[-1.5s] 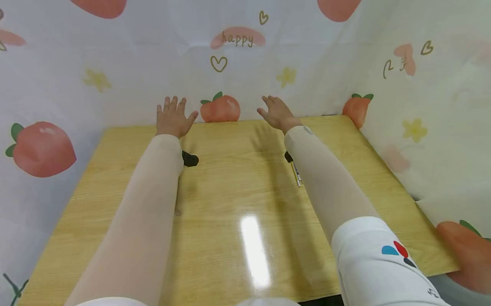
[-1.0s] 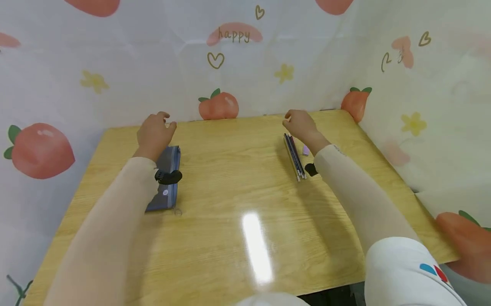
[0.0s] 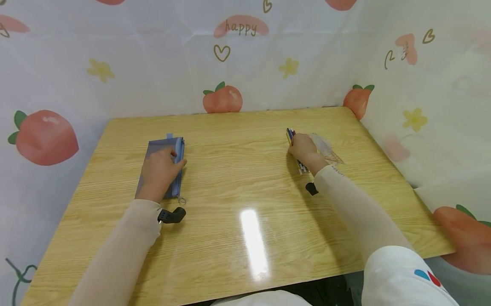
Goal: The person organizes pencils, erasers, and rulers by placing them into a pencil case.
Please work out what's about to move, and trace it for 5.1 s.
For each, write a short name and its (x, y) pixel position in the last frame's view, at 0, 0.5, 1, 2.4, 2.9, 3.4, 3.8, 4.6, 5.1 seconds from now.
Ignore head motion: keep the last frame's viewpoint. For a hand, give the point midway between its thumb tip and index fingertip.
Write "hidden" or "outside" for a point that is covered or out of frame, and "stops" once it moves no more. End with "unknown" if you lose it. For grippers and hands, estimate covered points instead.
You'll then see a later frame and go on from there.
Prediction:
blue mesh pencil case: (162, 168) (162, 168) (161, 169) (191, 170) (199, 169) (207, 166) (209, 164) (216, 166) (218, 167)
yellow pencil: (293, 154) (292, 154) (290, 154) (256, 160) (248, 163) (243, 162) (238, 163) (233, 165) (234, 165)
left hand: (176, 160) (175, 161) (172, 158) (191, 157) (199, 156) (207, 153) (210, 152) (217, 154) (222, 156)
right hand: (292, 150) (290, 150) (289, 150) (253, 153) (245, 158) (239, 157) (235, 157) (230, 160) (231, 158)

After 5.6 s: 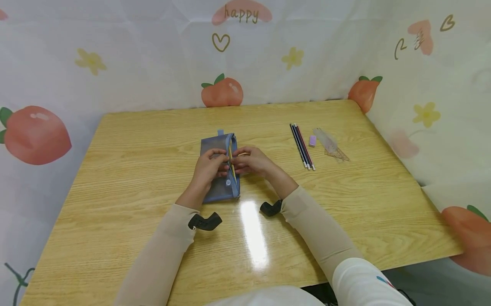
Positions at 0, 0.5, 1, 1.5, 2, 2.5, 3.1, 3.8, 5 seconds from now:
black and silver striped pencil: (298, 146) (298, 146) (298, 146) (297, 146) (298, 146) (281, 146) (273, 152) (261, 155) (241, 160)
right hand: (230, 158) (242, 151) (292, 143) (297, 146) (296, 142) (279, 142) (271, 149) (259, 152) (238, 156)

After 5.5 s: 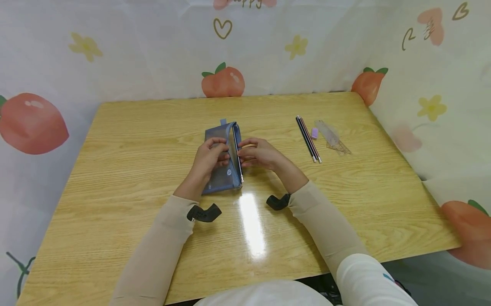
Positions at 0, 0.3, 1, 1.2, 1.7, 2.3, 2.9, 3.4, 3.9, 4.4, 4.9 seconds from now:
dark blue pencil: (305, 140) (305, 140) (305, 140) (305, 140) (305, 140) (305, 140) (302, 141) (302, 141) (290, 142) (275, 145) (263, 146)
right hand: (235, 149) (232, 149) (230, 151) (235, 147) (285, 130) (306, 135) (302, 138) (299, 138) (287, 135) (272, 137) (260, 139)

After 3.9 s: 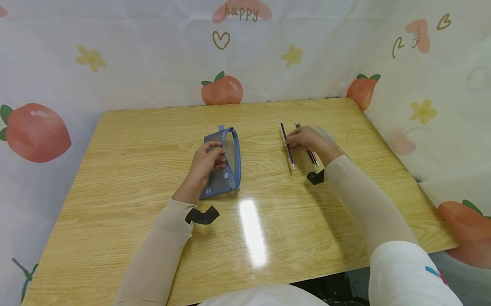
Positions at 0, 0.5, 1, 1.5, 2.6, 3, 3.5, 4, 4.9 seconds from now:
dark blue pencil: (288, 146) (273, 149) (261, 150) (253, 155) (243, 158) (238, 161) (237, 160) hidden hidden
right hand: (285, 139) (270, 142) (258, 143) (250, 149) (238, 151) (234, 152) (232, 151) (234, 151) (300, 134)

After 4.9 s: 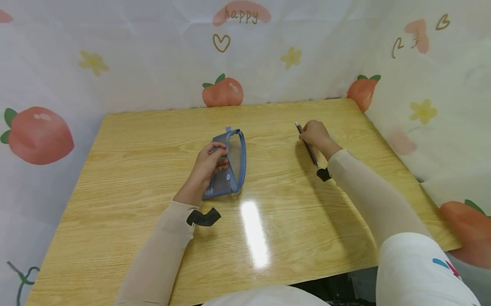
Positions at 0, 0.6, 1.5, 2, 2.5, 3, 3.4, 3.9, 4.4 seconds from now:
black pencil with white eraser: (306, 144) (303, 143) (300, 146) (288, 148) (274, 153) (264, 153) (260, 153) (255, 156) (249, 159)
right hand: (301, 135) (303, 137) (297, 140) (283, 142) (271, 147) (261, 146) (258, 146) (253, 149) (246, 151)

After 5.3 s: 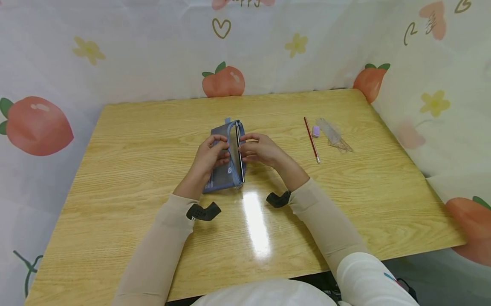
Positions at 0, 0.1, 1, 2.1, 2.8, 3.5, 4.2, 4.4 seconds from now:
right hand: (237, 144) (236, 143) (234, 144) (238, 140) (284, 130) (311, 138) (308, 141) (302, 141)

